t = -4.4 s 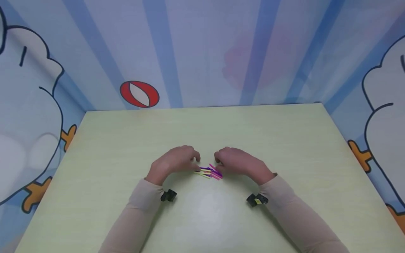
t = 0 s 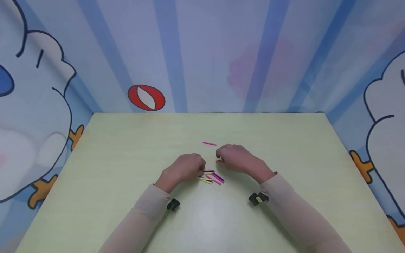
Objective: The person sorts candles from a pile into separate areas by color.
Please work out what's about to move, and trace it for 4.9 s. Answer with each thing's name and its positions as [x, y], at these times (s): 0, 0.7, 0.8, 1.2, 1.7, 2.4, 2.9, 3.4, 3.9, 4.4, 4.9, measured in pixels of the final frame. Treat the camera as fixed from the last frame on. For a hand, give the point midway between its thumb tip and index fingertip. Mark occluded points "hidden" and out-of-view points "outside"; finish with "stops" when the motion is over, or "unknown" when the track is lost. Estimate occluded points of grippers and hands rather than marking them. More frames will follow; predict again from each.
pink candle: [218, 179] hidden hidden hidden hidden [214, 174] [216, 162] [214, 152] [213, 148] stops
purple candle: [219, 177] [214, 175] [214, 175] [214, 173] [230, 157] [252, 145] stops
right hand: [218, 160] [217, 175] [217, 175] [218, 174] [218, 173] [219, 172] [220, 160] [217, 151] [215, 147] [213, 145] [212, 145]

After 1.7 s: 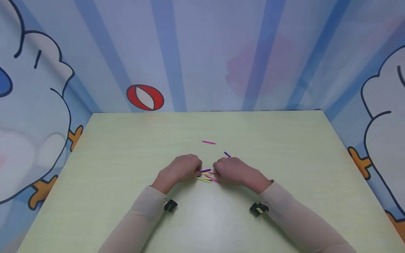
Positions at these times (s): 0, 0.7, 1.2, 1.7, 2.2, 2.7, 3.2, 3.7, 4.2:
pink candle: hidden [214, 172] [216, 161] [214, 150] [212, 147] stops
purple candle: [228, 155] [251, 142] stops
right hand: [217, 171] [218, 170] [219, 159] [216, 150] [214, 146] stops

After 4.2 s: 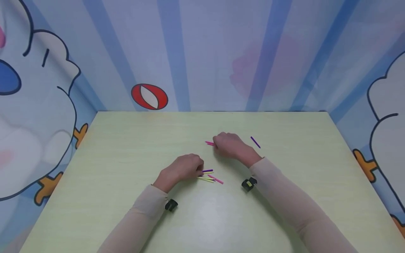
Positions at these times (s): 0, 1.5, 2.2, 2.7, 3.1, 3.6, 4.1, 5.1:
yellow candle: [206, 173] [206, 173] [204, 172] [205, 172] [205, 173] [206, 174] [205, 174] [189, 171]
left hand: [201, 171] [202, 171] [199, 168] [199, 168] [200, 168] [201, 171] [198, 170] [185, 168]
right hand: [216, 146] [215, 176] stops

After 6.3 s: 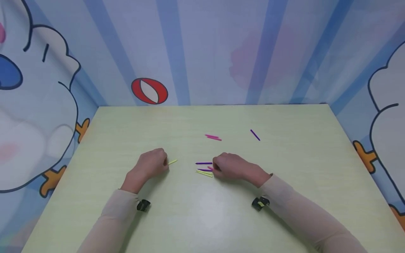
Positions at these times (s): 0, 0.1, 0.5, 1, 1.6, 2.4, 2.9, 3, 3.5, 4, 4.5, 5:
pink candle: [212, 169] [212, 168] [212, 168] [212, 169] [212, 169] [212, 169] [213, 169] [213, 167] [214, 148] [212, 143] [212, 140] [212, 140]
left hand: [168, 163] [168, 163] [167, 163] [185, 158] [200, 163] [202, 169] stops
right hand: [213, 168] [213, 168] [213, 168] [213, 168] [214, 168] [214, 168] [215, 167] [215, 165] [215, 149] [214, 143] stops

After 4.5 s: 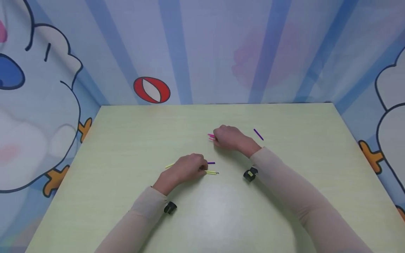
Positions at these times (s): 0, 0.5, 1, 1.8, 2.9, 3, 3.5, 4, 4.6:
yellow candle: [209, 174] [210, 173] [210, 173] [209, 173] [210, 172] [210, 172] [209, 174] [208, 174] [200, 172]
left hand: [205, 170] [205, 170] [205, 169] [205, 170] [206, 168] [206, 168] [205, 169] [205, 170] [196, 169]
right hand: [216, 141] [216, 140] [217, 139] [218, 141] [217, 167] stops

